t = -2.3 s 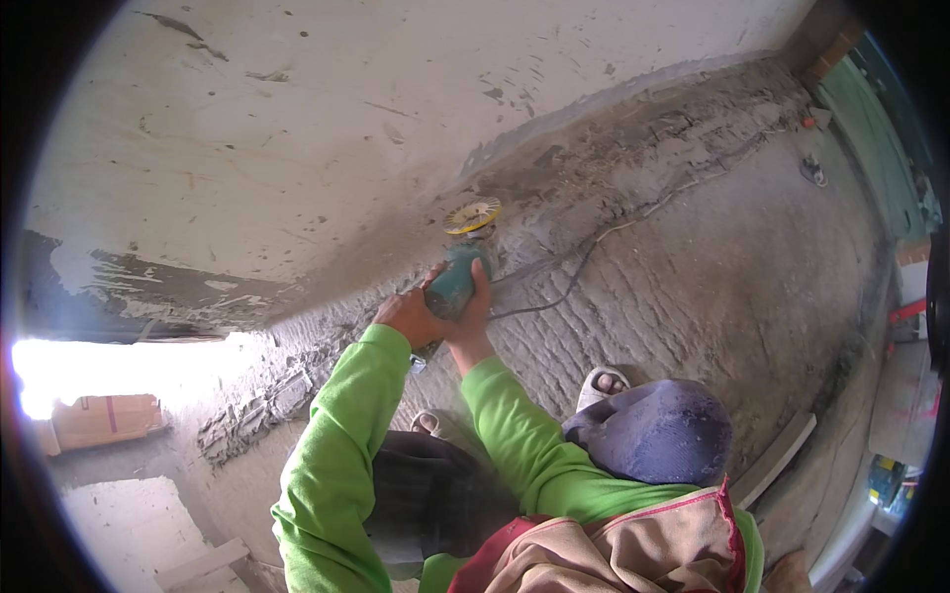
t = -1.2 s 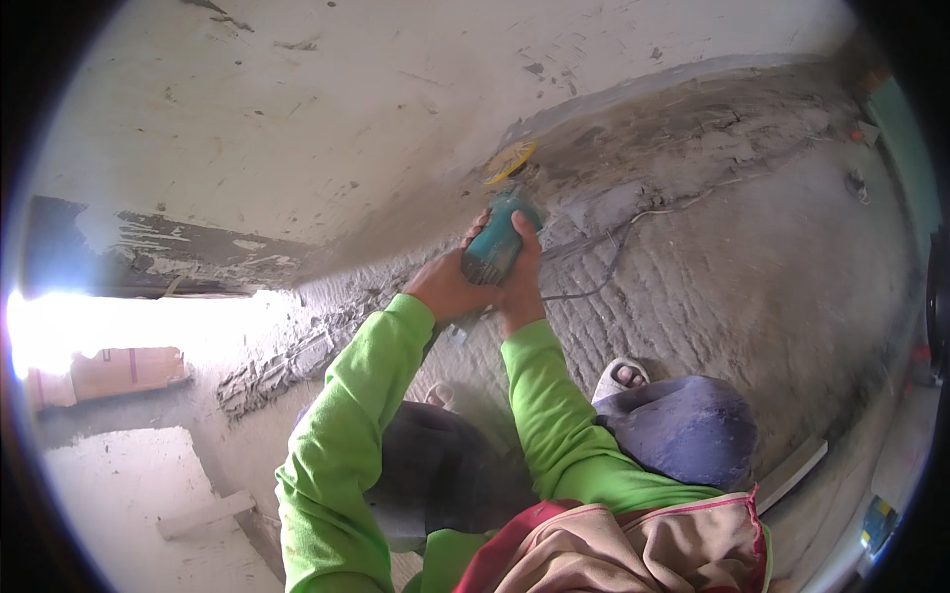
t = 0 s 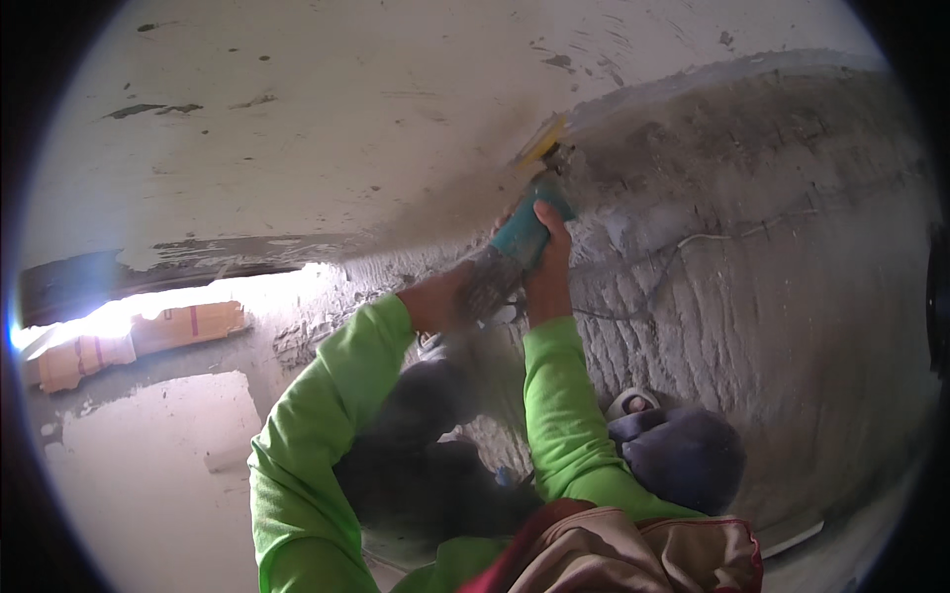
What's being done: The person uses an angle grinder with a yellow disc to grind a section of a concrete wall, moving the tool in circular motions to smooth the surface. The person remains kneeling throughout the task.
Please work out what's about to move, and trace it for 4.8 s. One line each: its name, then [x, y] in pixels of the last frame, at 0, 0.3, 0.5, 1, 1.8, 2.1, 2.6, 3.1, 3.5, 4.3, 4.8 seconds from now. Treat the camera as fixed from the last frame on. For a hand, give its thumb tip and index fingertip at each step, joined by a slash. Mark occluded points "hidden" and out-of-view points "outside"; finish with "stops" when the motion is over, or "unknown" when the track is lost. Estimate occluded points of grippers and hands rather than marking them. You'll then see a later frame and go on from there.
teal angle grinder with yellow disc: [520, 234] [506, 231] [489, 237] [470, 229] [484, 213] [490, 211] [488, 210] [479, 213] [473, 216] [478, 207] [467, 219]
left hand: [485, 333]/[493, 275] [504, 298]/[479, 231] [487, 292]/[463, 240] [456, 276]/[448, 232] [466, 256]/[464, 214] [471, 254]/[468, 213] [472, 254]/[469, 209] [461, 256]/[458, 213] [454, 259]/[450, 217] [456, 248]/[455, 207] [444, 261]/[442, 220]
right hand: [542, 210]/[523, 206] [511, 211]/[502, 216] [491, 217]/[487, 221] [475, 211]/[472, 214] [492, 194]/[485, 197] [498, 191]/[493, 194] [498, 189]/[494, 191] [488, 194]/[485, 194] [479, 196]/[478, 197] [490, 188]/[483, 190] [479, 200]/[472, 201]

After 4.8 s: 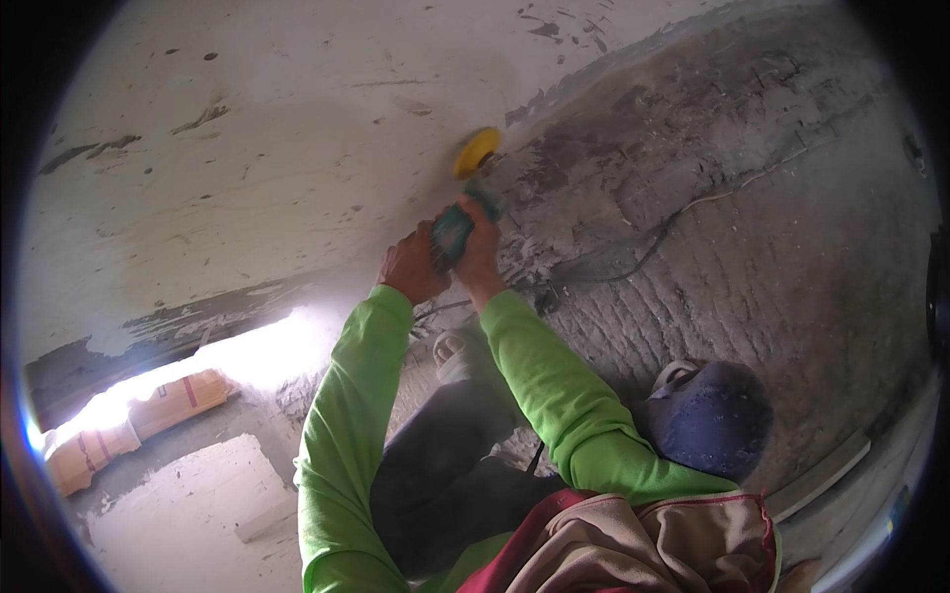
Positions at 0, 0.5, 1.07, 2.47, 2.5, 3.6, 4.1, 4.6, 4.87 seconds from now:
right hand: [467, 200]/[459, 202] [477, 190]/[466, 194] [480, 190]/[462, 197] [476, 187]/[454, 195] [479, 182]/[457, 190] [477, 179]/[463, 184] [472, 181]/[462, 184] [469, 195]/[460, 197] [458, 200]/[450, 202]

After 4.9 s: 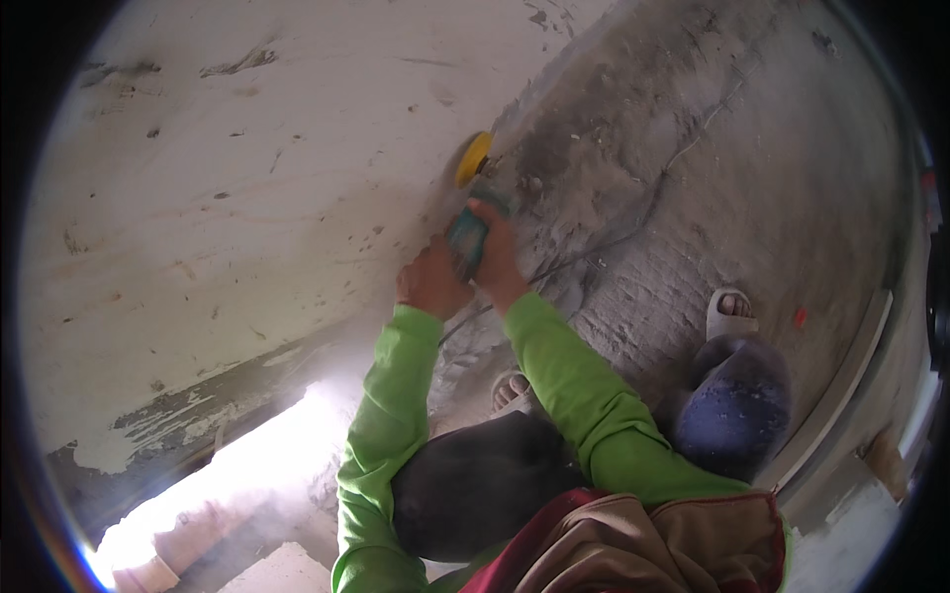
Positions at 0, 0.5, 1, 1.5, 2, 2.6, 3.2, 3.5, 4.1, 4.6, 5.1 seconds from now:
teal angle grinder with yellow disc: [471, 227] [460, 233] [464, 227] [450, 246] [466, 220] [457, 242] [454, 243] [459, 236] [452, 252] [454, 251] [445, 261]
left hand: [459, 288]/[437, 245] [454, 290]/[432, 249] [455, 284]/[434, 243] [447, 301]/[427, 261] [458, 278]/[435, 237] [449, 301]/[428, 260] [452, 300]/[428, 258] [453, 292]/[432, 249] [449, 306]/[428, 266] [450, 307]/[426, 266] [441, 319]/[419, 278]
right hand: [474, 204]/[463, 210] [467, 206]/[460, 212] [471, 199]/[464, 203] [454, 220]/[449, 224] [474, 192]/[466, 196] [460, 217]/[453, 220] [458, 215]/[454, 217] [463, 209]/[458, 211] [457, 225]/[452, 225] [459, 223]/[451, 226] [450, 234]/[442, 237]

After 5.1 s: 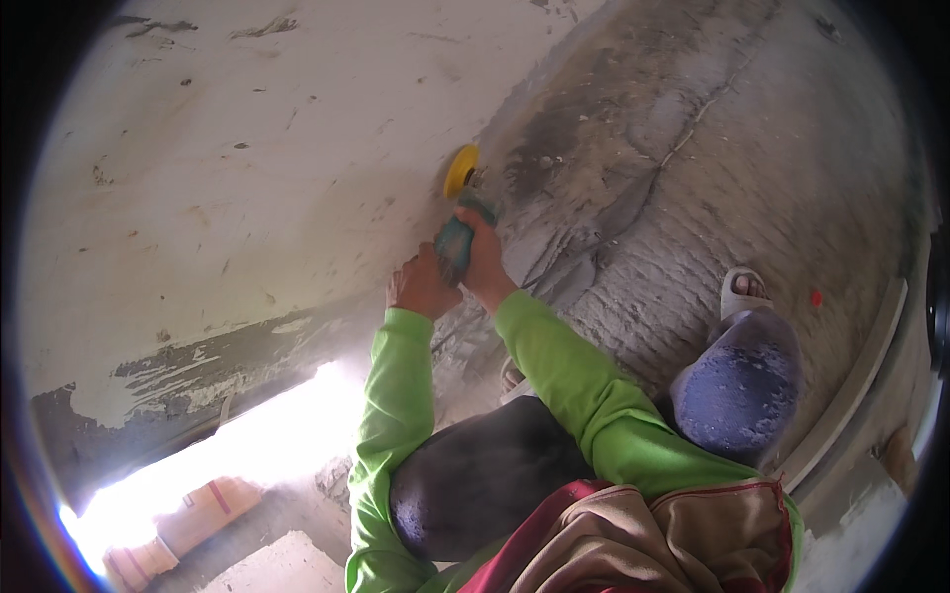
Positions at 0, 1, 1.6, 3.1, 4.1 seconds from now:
teal angle grinder with yellow disc: [457, 237] [457, 239] [449, 247] [455, 244] [447, 256]
right hand: [462, 211]/[455, 215] [458, 215]/[453, 219] [450, 221]/[446, 226] [460, 219]/[453, 224] [448, 231]/[442, 235]

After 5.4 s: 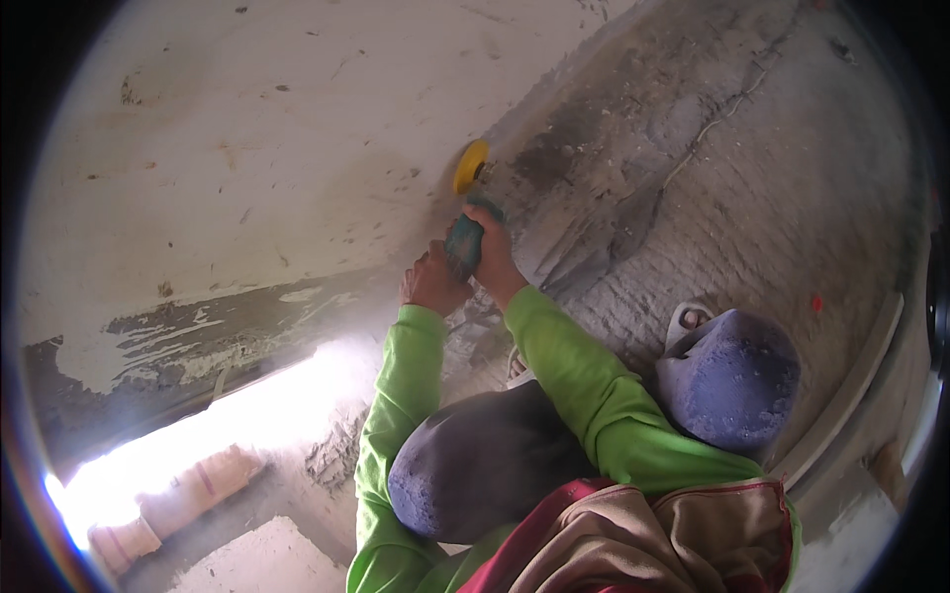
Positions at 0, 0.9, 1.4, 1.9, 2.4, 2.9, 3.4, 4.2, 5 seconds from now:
teal angle grinder with yellow disc: [466, 234] [464, 243] [465, 238] [466, 240] [478, 215] [471, 219] [443, 266] [450, 253] [460, 223]
left hand: [463, 286]/[441, 253] [471, 294]/[445, 265] [464, 289]/[439, 256] [467, 290]/[438, 259] [467, 269]/[444, 232] [462, 277]/[438, 240] [444, 324]/[416, 293] [449, 308]/[421, 274] [448, 277]/[424, 241]
right hand: [470, 210]/[464, 213] [465, 222]/[461, 227] [470, 210]/[461, 216] [472, 214]/[460, 221] [486, 191]/[472, 198] [478, 198]/[465, 205] [446, 244]/[434, 252] [453, 226]/[441, 233] [470, 194]/[455, 202]

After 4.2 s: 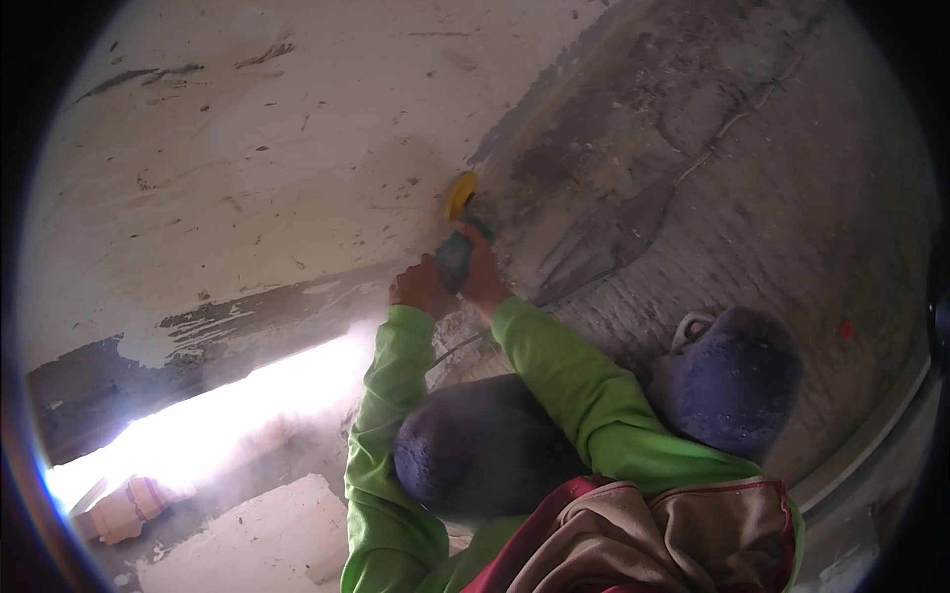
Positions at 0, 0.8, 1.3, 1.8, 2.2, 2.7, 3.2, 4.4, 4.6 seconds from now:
teal angle grinder with yellow disc: [457, 251] [464, 223] [449, 254] [444, 262] [446, 252] [443, 265] [445, 265] [444, 269] [438, 283]
left hand: [452, 303]/[428, 270] [451, 274]/[430, 241] [442, 307]/[419, 275] [438, 316]/[416, 285] [442, 309]/[417, 277] [443, 318]/[417, 289] [448, 320]/[421, 292] [446, 323]/[420, 294] [443, 335]/[417, 309]
right hand: [462, 224]/[453, 230] [474, 195]/[461, 202] [456, 228]/[447, 235] [450, 238]/[442, 245] [453, 227]/[444, 232] [448, 239]/[443, 245] [448, 241]/[444, 246] [446, 246]/[443, 250] [438, 261]/[436, 266]

